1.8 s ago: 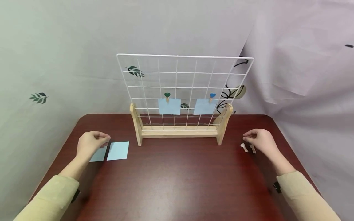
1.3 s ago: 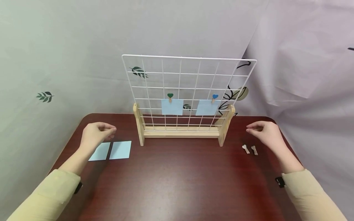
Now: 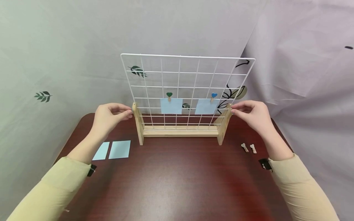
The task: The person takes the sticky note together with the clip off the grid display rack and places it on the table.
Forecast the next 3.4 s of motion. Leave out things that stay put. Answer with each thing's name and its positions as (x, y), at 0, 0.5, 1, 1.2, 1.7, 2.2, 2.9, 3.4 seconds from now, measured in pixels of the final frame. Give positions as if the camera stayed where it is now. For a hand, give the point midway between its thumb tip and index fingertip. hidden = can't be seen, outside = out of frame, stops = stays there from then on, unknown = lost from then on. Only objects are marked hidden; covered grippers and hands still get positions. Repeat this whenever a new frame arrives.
left hand: (126, 111) (134, 109) (142, 108) (144, 108) (149, 106) (153, 104) (157, 103) (158, 103)
right hand: (231, 109) (219, 108) (205, 104) (199, 103) (186, 99) (176, 99) (170, 98) (167, 97)

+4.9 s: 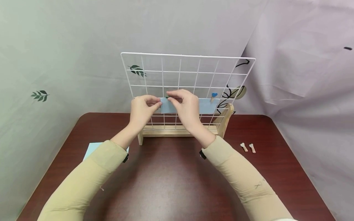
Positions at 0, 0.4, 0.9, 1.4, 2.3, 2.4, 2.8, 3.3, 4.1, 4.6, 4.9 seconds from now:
light blue sticky note: (168, 106) (168, 107) (169, 108) (168, 108) (163, 107) (162, 107) (157, 108) (149, 112) (135, 121) (127, 129) (119, 133)
wooden clip with green heart: (168, 98) (168, 97) (168, 95) (168, 96) (175, 96) (176, 96) (178, 98) (184, 101) (195, 111) (201, 119) (206, 123)
left hand: (158, 101) (157, 101) (157, 102) (155, 102) (147, 102) (146, 102) (141, 103) (134, 106) (119, 117) (110, 125) (101, 130)
right hand: (164, 94) (165, 93) (166, 90) (166, 91) (173, 92) (173, 92) (176, 93) (183, 96) (193, 108) (199, 115) (204, 120)

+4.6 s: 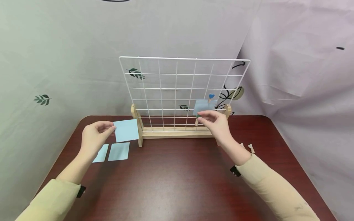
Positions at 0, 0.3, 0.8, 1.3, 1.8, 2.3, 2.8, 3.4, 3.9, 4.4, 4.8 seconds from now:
light blue sticky note: (126, 131) (119, 134) (105, 143) (93, 155) (89, 170) (88, 175) (89, 175) (90, 175) (88, 175) stops
wooden clip with green heart: (198, 120) (203, 123) (211, 131) (223, 136) (229, 139) (235, 142) (238, 145) stops
left hand: (109, 127) (101, 132) (89, 144) (77, 154) (73, 166) (74, 173) (74, 173) (73, 173) (72, 173) (71, 169) (74, 162)
right hand: (196, 116) (202, 121) (210, 128) (222, 134) (230, 137) (234, 139) (237, 144) (239, 144) (239, 146) (240, 144) (241, 142)

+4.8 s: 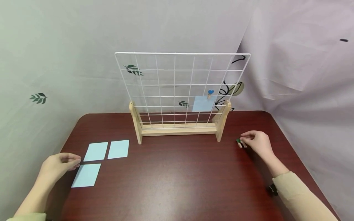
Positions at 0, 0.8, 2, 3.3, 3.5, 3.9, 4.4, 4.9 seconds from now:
left hand: (74, 161) (89, 146) (118, 131) (148, 118) (152, 116) (163, 114) (180, 108) (189, 104)
right hand: (241, 138) (239, 131) (239, 118) (226, 108) (223, 106) (218, 102) (214, 98) (212, 93)

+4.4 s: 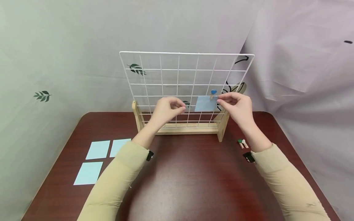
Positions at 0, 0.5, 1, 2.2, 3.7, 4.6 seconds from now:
light blue sticky note: (206, 104) (206, 104) (206, 104) (207, 105) (204, 107) (198, 112)
wooden clip with blue heart: (213, 93) (213, 93) (213, 93) (213, 96) (213, 95) (218, 100)
left hand: (183, 107) (191, 104) (195, 100) (197, 99) (193, 100) (187, 103)
right hand: (217, 98) (215, 93) (214, 92) (211, 93) (212, 91) (216, 98)

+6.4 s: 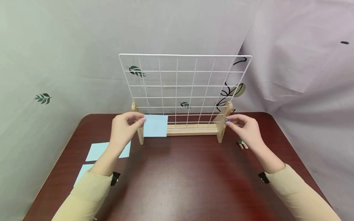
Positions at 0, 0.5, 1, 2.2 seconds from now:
light blue sticky note: (155, 126) (139, 135) (128, 147) (120, 170)
wooden clip with blue heart: (227, 122) (230, 129) (234, 133) (236, 140)
left hand: (141, 118) (123, 129) (113, 142) (105, 165)
right hand: (225, 121) (230, 128) (233, 132) (235, 139)

